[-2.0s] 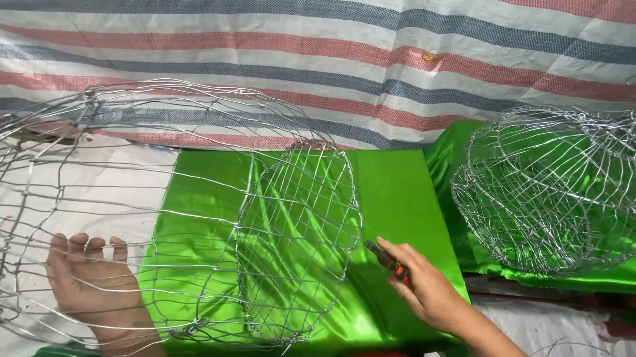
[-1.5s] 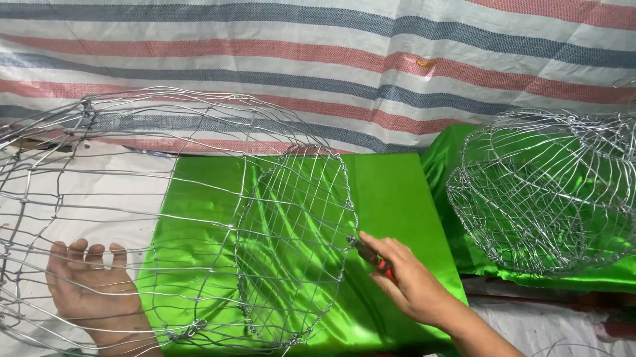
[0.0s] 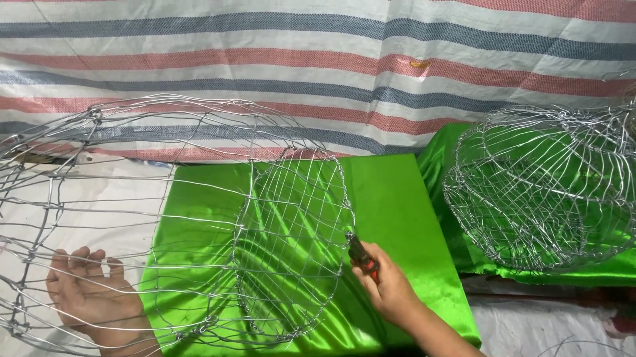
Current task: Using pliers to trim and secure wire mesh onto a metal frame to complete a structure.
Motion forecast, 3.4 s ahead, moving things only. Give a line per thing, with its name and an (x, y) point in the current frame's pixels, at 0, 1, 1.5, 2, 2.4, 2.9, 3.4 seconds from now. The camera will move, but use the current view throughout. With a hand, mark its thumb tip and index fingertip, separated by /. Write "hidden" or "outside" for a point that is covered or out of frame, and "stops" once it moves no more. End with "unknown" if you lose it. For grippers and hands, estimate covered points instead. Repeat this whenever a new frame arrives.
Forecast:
tall wire cage with large hook: (147, 223) (148, 219) (154, 224) (160, 224) (158, 222) (165, 219) (164, 217)
red-handled pliers: (367, 263) (390, 264) (375, 303) (387, 329) (403, 276) (395, 236) (391, 227)
left hand: (63, 265)/(61, 256) (46, 308)/(59, 277) (49, 316)/(55, 287) (64, 322)/(56, 293) (57, 319)/(56, 283) (61, 316)/(74, 288) (64, 306)/(62, 284)
right hand: (357, 270)/(351, 254) (390, 284)/(375, 266) (379, 316)/(342, 303) outside/(360, 327) (424, 298)/(407, 250) (411, 250)/(394, 214) (424, 235)/(387, 205)

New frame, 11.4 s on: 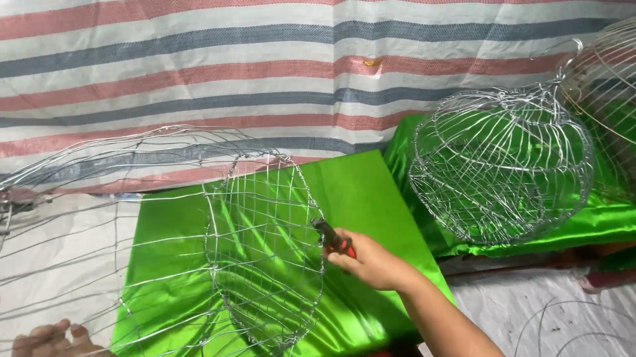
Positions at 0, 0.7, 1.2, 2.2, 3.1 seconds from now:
tall wire cage with large hook: (114, 253) (108, 257) (123, 245) (132, 244) (142, 226)
red-handled pliers: (339, 242) (362, 252) (363, 261) (357, 266) (357, 294)
left hand: (25, 356)/(34, 338) outside/(43, 332) outside/(42, 337) (47, 355)/(38, 341) (103, 306)/(60, 314)
right hand: (327, 259)/(327, 259) (353, 267)/(351, 229) (355, 276)/(354, 243) (350, 281)/(346, 248) (350, 309)/(346, 301)

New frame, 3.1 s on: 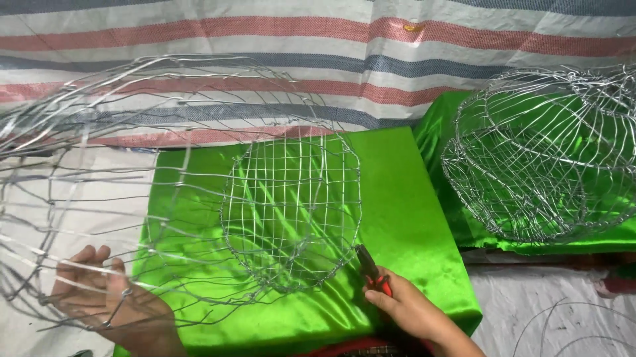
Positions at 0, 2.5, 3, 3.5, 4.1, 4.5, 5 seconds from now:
tall wire cage with large hook: (159, 188) (282, 190) (282, 190) (293, 189) (309, 184) (305, 185) (303, 188)
red-handled pliers: (375, 279) hidden hidden (425, 266) (400, 192) (385, 204) (335, 217)
left hand: (118, 267)/(75, 272) (228, 209)/(226, 213) (206, 233)/(201, 230) (259, 213)/(261, 199) (317, 206)/(312, 194) (308, 209)/(305, 205) (280, 220)/(277, 222)

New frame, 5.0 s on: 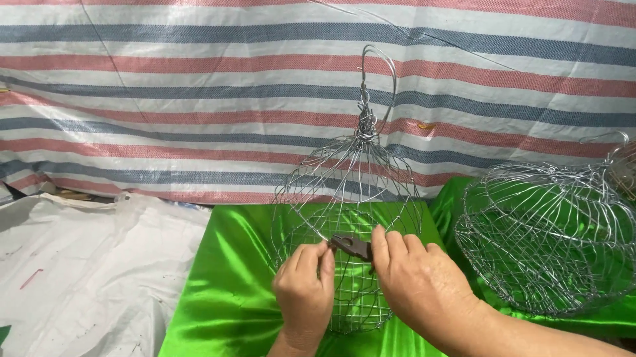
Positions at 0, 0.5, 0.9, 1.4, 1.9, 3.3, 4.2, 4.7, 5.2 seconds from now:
red-handled pliers: (368, 253) (368, 265) (372, 278) (369, 282) (392, 286) (347, 279) (344, 286) (401, 341) outside
left hand: (328, 250)/(325, 251) (328, 254)/(326, 255) (326, 253)/(325, 252) (324, 255)/(324, 258) (323, 254)/(323, 257) (328, 250)/(326, 261) (321, 252)/(323, 262) (286, 271)/(273, 255) (310, 236)/(281, 198)
right hand: (399, 260)/(382, 226) (388, 276)/(389, 275) (362, 293)/(373, 302) (358, 298)/(367, 324) (392, 311)/(382, 263) (337, 305)/(332, 277) (342, 312)/(332, 299) unknown

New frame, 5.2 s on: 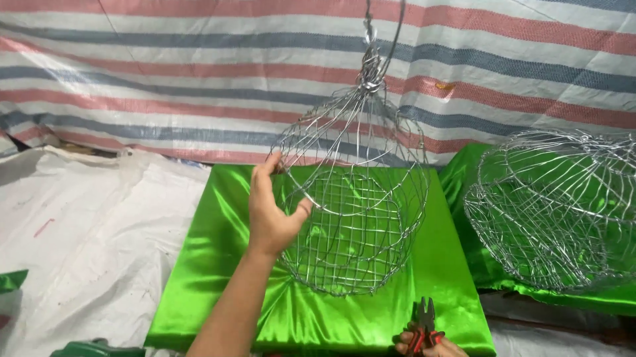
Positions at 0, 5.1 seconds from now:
tall wire cage with large hook: (350, 186) (346, 168)
red-handled pliers: (424, 331) (409, 221)
right hand: (419, 323)/(417, 329) (414, 243)/(412, 187)

